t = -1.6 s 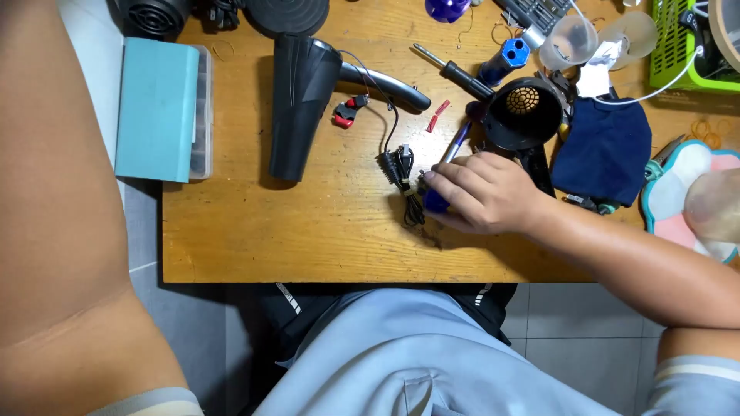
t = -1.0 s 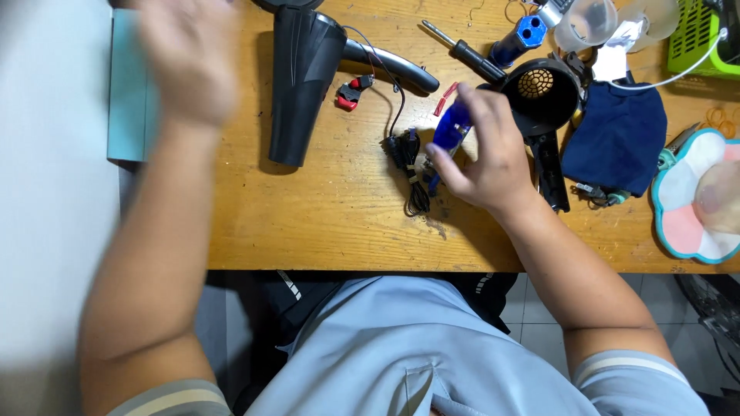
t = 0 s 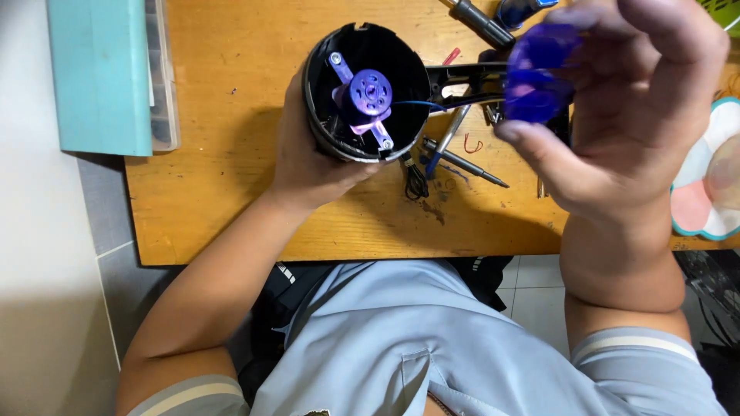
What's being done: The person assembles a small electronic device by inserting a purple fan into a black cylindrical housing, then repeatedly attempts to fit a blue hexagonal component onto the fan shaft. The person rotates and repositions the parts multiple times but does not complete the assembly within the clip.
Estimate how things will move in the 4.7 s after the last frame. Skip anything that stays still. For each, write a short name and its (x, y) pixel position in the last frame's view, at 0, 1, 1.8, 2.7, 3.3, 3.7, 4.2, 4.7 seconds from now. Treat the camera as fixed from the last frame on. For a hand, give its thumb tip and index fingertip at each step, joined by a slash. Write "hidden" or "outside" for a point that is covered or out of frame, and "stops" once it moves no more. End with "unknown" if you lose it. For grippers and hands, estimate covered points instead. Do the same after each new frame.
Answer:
black hair dryer housing with handle: (365, 95) (395, 135) (401, 138) (405, 139) (411, 131) (418, 134) stops
purple plastic fan: (540, 74) (409, 124) (410, 132) (412, 141) (452, 126) (475, 103) (477, 104) (463, 128)
left hand: (377, 161)/(320, 59) (396, 181)/(360, 92) (401, 179)/(369, 93) (401, 179)/(371, 94) (417, 178)/(375, 91) (436, 199)/(384, 98) (436, 203)/(385, 101) (424, 194)/(385, 97)
right hand: (503, 132)/(624, 14) (402, 157)/(427, 58) (410, 143)/(414, 91) (412, 152)/(413, 108) (454, 179)/(467, 76) (493, 156)/(482, 59) (499, 152)/(485, 62) (470, 174)/(472, 81)

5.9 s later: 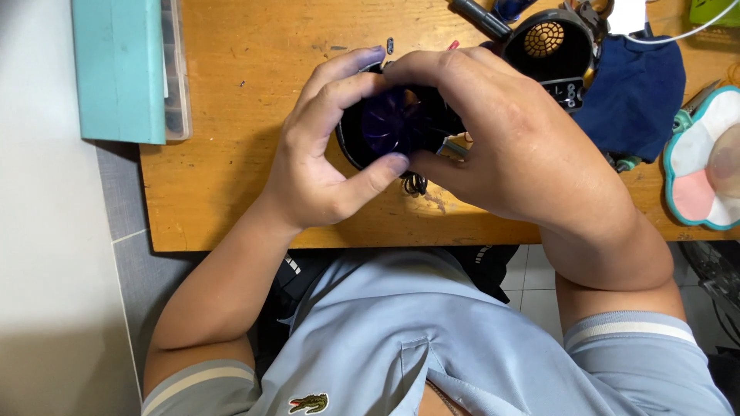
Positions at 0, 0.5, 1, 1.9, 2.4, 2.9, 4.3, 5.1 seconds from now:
black hair dryer housing with handle: (391, 121) (380, 113) (374, 107) (373, 106) (367, 106) (375, 106) (376, 118) (376, 118)
purple plastic fan: (395, 120) (382, 114) (372, 111) (364, 106) (357, 108) (365, 109) (376, 118) (378, 117)
left hand: (401, 158)/(383, 82) (385, 149)/(367, 82) (378, 145)/(357, 78) (373, 138)/(348, 76) (366, 145)/(343, 76) (377, 140)/(348, 81) (380, 154)/(362, 87) (382, 153)/(362, 86)
right hand: (409, 152)/(389, 80) (555, 98)/(606, 30) (554, 135)/(552, 123) (506, 151)/(519, 131) unknown

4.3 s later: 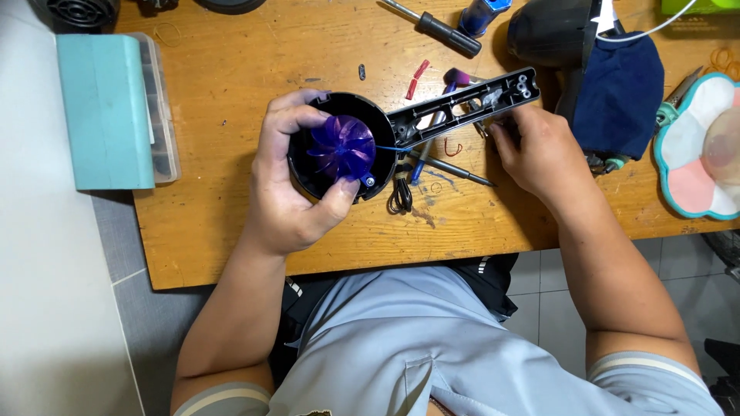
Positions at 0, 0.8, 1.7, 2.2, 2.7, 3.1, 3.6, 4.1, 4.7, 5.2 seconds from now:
black hair dryer housing with handle: (341, 148) (340, 148) (339, 148) (336, 149) (336, 148) (337, 149) (333, 152) (336, 160) (349, 156) (357, 176)
purple plastic fan: (341, 148) (342, 147) (337, 148) (333, 149) (332, 149) (333, 149) (329, 152) (338, 123) (355, 154) (357, 176)
small metal rod: hidden hidden (335, 128) (337, 133) (334, 134) (338, 136) hidden hidden hidden (364, 164)
left hand: (349, 181)/(324, 120) (351, 181)/(322, 120) (354, 182)/(329, 118) (352, 184)/(327, 122) (351, 188)/(329, 125) (353, 189)/(331, 126) (354, 183)/(340, 125) (350, 162)/(350, 137) (353, 160)/(353, 152) (354, 185)/(356, 181)
right hand: (495, 128)/(500, 121) (493, 146)/(500, 130) (346, 138)/(345, 138) (346, 137)/(346, 139) (348, 138)/(342, 143) (351, 137)/(346, 145) (348, 144)/(340, 145) (356, 155)/(339, 142) (387, 180)/(395, 71) (532, 167)/(566, 70)

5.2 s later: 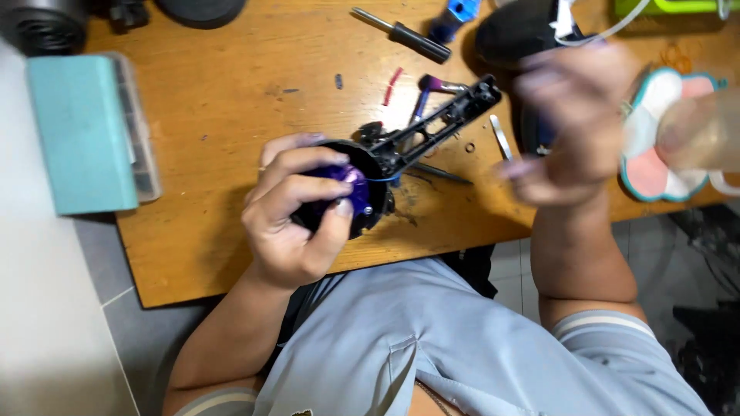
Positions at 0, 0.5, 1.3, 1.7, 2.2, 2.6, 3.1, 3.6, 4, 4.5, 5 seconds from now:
purple plastic fan: (345, 188) (348, 191) (355, 195) (345, 180) (341, 176) (341, 180) (343, 182) (348, 181) (336, 176) hidden hidden
blue hexagonal metal cylinder: (456, 17) (456, 17) (445, 104) (421, 159) (405, 174) (413, 177) (409, 188) (409, 188) (392, 207) (385, 200) (382, 202)
left hand: (343, 198)/(344, 194) (344, 198)/(349, 191) (347, 197)/(351, 194) (349, 198)/(351, 192) (353, 196)/(354, 192) (347, 197)/(350, 195) (349, 197)/(351, 197) (347, 197)/(351, 194) (346, 197)/(349, 195) (355, 201)/(349, 196) (356, 207)/(347, 197)
right hand: (505, 174)/(530, 84) (460, 37)/outside (451, 145)/(465, 69) (431, 196)/(414, 116) (415, 203)/(402, 133) (424, 201)/(417, 129) (423, 203)/(416, 142) (423, 209)/(420, 144) (406, 232)/(391, 165) (396, 224)/(381, 162) (392, 224)/(378, 162)

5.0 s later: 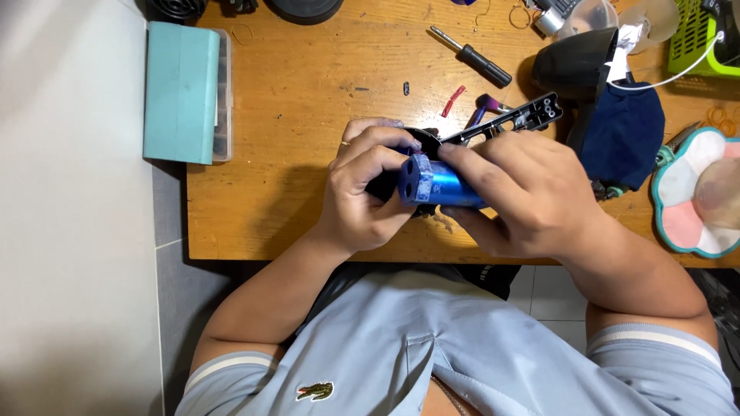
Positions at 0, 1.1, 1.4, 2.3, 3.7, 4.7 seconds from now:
blue hexagonal metal cylinder: (444, 184) (466, 151) (462, 152) (458, 149) (462, 171) (475, 166)
left hand: (420, 185)/(412, 176) (395, 175)/(404, 165) (399, 175)/(412, 160) (407, 175)/(416, 163) (413, 178)/(418, 164) (415, 178)/(422, 167)
right hand: (448, 206)/(446, 148) (472, 185)/(479, 121) (467, 186)/(477, 122) (463, 184)/(473, 118) (468, 201)/(476, 138) (479, 181)/(494, 132)

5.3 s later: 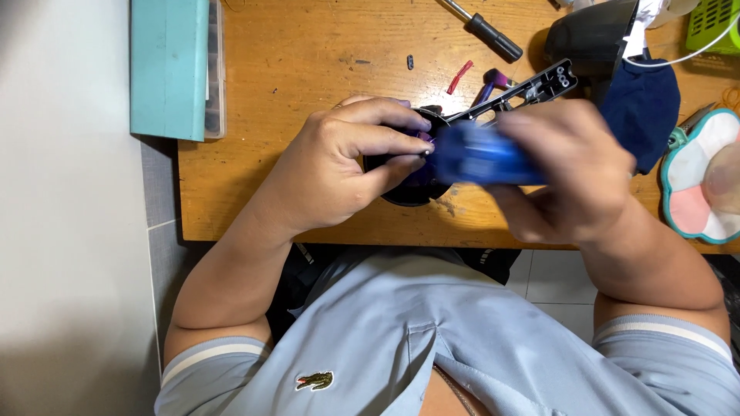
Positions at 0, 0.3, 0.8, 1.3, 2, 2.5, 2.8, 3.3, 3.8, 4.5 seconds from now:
blue hexagonal metal cylinder: (486, 155) (492, 150) (496, 154) (501, 128) (493, 164) (497, 164) (493, 165) (488, 159) (478, 153) (473, 131)
small metal rod: (427, 151) (427, 155) (427, 157) (408, 151) (381, 142) (392, 151) (403, 165) (412, 155) stops
left hand: (420, 160)/(429, 148) (422, 161)/(431, 150) (420, 164)/(430, 151) (414, 159)/(425, 148) (384, 152)/(378, 133) (396, 163)/(392, 171) (404, 170)/(392, 150) (407, 157)/(404, 151) (410, 149)/(413, 149) (411, 158)/(401, 127)
right hand: (487, 175)/(496, 119) (495, 157)/(519, 117) (505, 174)/(532, 127) (502, 167)/(522, 97) (479, 174)/(510, 125) (479, 174)/(509, 122) (476, 179)/(507, 122) (471, 177)/(506, 123) (462, 175)/(501, 120) (475, 160)/(494, 94)

